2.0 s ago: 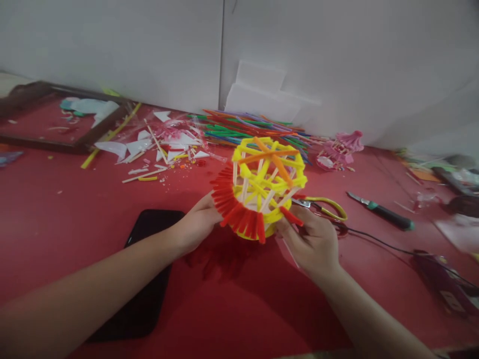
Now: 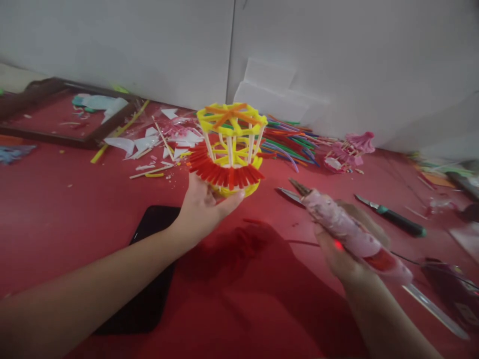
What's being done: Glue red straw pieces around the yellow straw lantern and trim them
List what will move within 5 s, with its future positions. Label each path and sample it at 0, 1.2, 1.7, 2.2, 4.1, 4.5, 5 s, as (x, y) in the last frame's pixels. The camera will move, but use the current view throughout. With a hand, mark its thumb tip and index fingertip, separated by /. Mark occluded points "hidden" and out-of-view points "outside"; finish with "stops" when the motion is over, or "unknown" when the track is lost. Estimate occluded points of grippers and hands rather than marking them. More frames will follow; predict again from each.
pink hot glue gun: (352, 234) (334, 237) (333, 236) (336, 235) (299, 220) stops
right hand: (312, 226)/(315, 218) (313, 231)/(315, 232) (314, 230)/(315, 232) (315, 231)/(319, 235) (289, 213)/(287, 218) (287, 210)/(287, 219) (284, 210)/(286, 222)

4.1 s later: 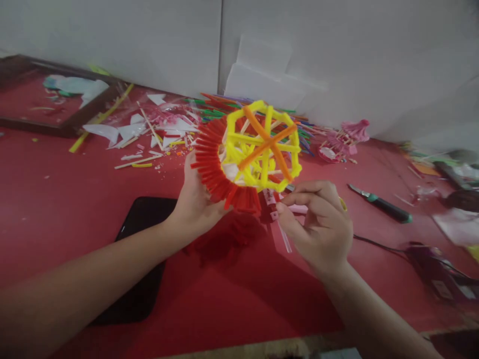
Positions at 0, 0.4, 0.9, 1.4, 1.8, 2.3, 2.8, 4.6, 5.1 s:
yellow lantern with red fringe: hidden hidden hidden (258, 162) (260, 163) (260, 163) (262, 165) (235, 148) (233, 146)
pink hot glue gun: (279, 208) (279, 208) (279, 208) (279, 208) (279, 208) (279, 208) (279, 208) (314, 208) (313, 207)
short red straw piece: (274, 198) (268, 202) (267, 203) (270, 201) (266, 202) (266, 201) (267, 201) (254, 181) (254, 181)
right hand: (281, 201)/(279, 207) (279, 198)/(279, 208) (276, 199)/(279, 211) (271, 204)/(277, 196) (274, 203)/(272, 208) (276, 203)/(274, 211) (279, 209)/(269, 213) (306, 210)/(298, 204) (305, 210)/(299, 207)

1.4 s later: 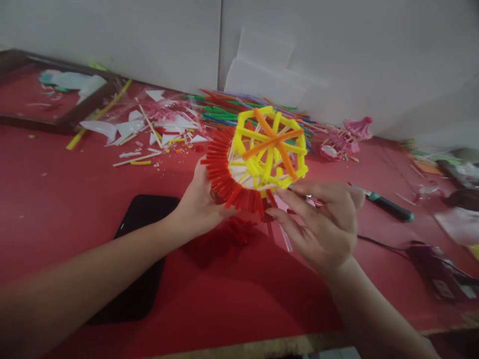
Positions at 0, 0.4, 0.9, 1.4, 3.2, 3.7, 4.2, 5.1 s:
yellow lantern with red fringe: (258, 160) (260, 161) (261, 161) (262, 162) (235, 146) (232, 144) (230, 141) (238, 150)
pink hot glue gun: (284, 205) (284, 205) (284, 205) (284, 205) (315, 206) (314, 206) (314, 204) (311, 221)
short red straw piece: (270, 199) (266, 200) (266, 200) (267, 200) (254, 179) stops
left hand: (253, 204)/(233, 162) (250, 207)/(238, 168) (253, 209)/(241, 170) (250, 210)/(237, 169) (227, 181)/(210, 161) unknown
right hand: (271, 203)/(277, 195) (274, 202)/(273, 206) (276, 202)/(274, 210) (279, 208)/(269, 212) (307, 209)/(299, 202) (305, 209)/(300, 206) (309, 209)/(304, 208) (301, 218)/(301, 221)

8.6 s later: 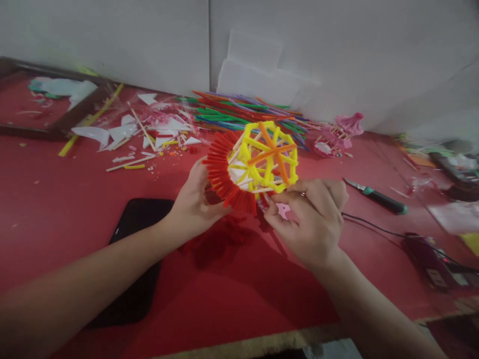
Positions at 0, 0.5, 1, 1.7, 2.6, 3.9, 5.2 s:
yellow lantern with red fringe: (254, 165) (251, 161) (252, 161) (227, 145) (244, 154) (252, 159) hidden
short red straw piece: (263, 202) (270, 191) (271, 191) hidden hidden hidden hidden
short red straw piece: hidden hidden hidden hidden (268, 204) (257, 203) hidden
left hand: (243, 201)/(231, 167) (244, 204)/(232, 167) (247, 210)/(239, 169) (235, 187)/(217, 164) (242, 203)/(219, 167) (241, 205)/(228, 174) unknown
right hand: (278, 196)/(275, 207) (277, 193)/(273, 196) (280, 197)/(273, 202) (249, 216)/(245, 223) (272, 215)/(261, 221) (263, 214)/(255, 218) (292, 211)/(276, 200)

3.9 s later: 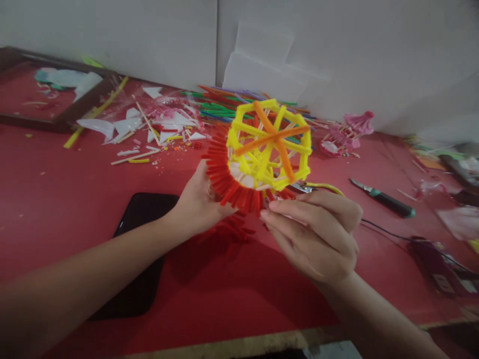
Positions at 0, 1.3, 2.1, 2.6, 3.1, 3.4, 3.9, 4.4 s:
yellow lantern with red fringe: (259, 156) hidden (238, 144) (238, 144) (232, 138) (240, 143) (241, 145) (236, 139)
pink hot glue gun: (275, 200) (277, 206) (310, 218) (309, 217) (310, 217) (317, 214) (320, 216) (312, 209)
right hand: (269, 212)/(262, 216) (297, 210)/(280, 199) (301, 216)/(296, 208) (302, 216)/(299, 213) (302, 217)/(300, 210) (307, 214)/(303, 202) (306, 214)/(307, 208) (305, 211)/(302, 209)

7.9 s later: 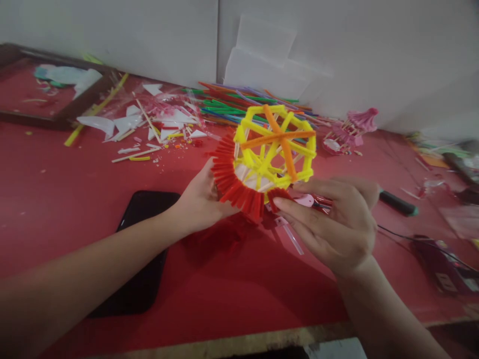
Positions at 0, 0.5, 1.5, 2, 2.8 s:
yellow lantern with red fringe: (265, 160) (264, 159) (266, 160) (268, 160) (235, 132)
left hand: (259, 212)/(253, 163) (261, 209)/(254, 165) (263, 213)/(255, 171) (264, 216)/(257, 170) (257, 177)/(238, 156)
right hand: (283, 203)/(277, 204) (282, 207)/(283, 205) (288, 206)/(280, 211) (296, 220)/(287, 199) (245, 245)/(237, 251)

